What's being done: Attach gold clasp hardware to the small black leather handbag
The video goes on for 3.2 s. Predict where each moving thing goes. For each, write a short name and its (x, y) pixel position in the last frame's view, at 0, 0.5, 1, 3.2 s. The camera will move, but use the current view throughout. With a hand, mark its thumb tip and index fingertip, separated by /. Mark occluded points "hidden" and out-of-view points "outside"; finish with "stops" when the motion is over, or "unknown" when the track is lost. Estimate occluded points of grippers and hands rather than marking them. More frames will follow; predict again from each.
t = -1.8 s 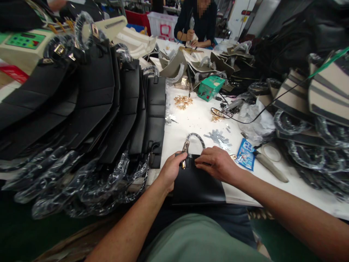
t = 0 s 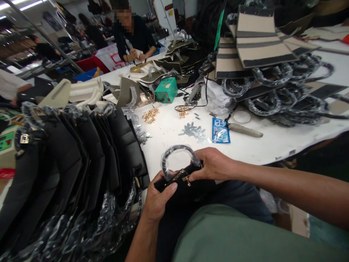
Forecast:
small black leather handbag: (187, 194) (187, 200) (193, 216) hidden
gold clasp fitting: (186, 179) (193, 187) (195, 208) hidden
left hand: (178, 183)/(174, 177) (181, 190)/(178, 181) (185, 209)/(192, 195) (162, 203)/(136, 173)
right hand: (190, 179)/(194, 168) (197, 184)/(198, 182) (204, 200)/(203, 201) unknown

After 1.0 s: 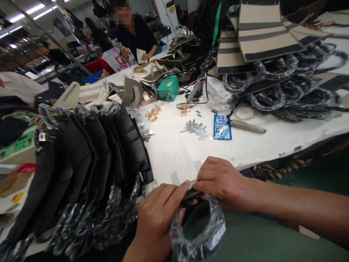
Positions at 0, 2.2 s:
left hand: (183, 202)/(189, 188) (160, 195)/(136, 167)

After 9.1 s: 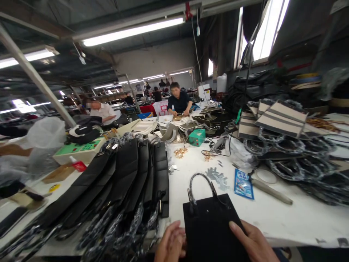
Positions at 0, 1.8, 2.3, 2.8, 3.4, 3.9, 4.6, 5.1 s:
small black leather handbag: (212, 229) hidden hidden (198, 195) (198, 209) (193, 208) (195, 215) (195, 216)
gold clasp fitting: hidden hidden hidden (196, 171) (195, 184) (194, 197) (194, 194) (187, 196)
right hand: (231, 221)/(221, 225) (182, 157)/(183, 155) (184, 154)/(183, 154) (199, 170)/(193, 169) (204, 203)/(198, 200) (196, 199)/(198, 196) (194, 195)/(196, 194) (188, 197)/(190, 200)

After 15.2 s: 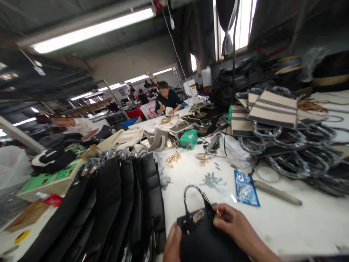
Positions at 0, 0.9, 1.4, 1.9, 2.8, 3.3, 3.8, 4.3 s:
small black leather handbag: (206, 240) (205, 238) (206, 227) (207, 224) (208, 243) (210, 253) stops
left hand: (178, 221)/(186, 220) (192, 218)/(186, 194) (210, 231)/(204, 218) (207, 231)/(202, 220) (205, 224)/(200, 215) stops
right hand: (215, 220)/(212, 211) (211, 216)/(207, 213) (210, 212)/(206, 211) (212, 214)/(213, 216) (218, 218)/(213, 212) (215, 216)/(215, 215) (215, 219)/(215, 219) (212, 220)/(209, 216)

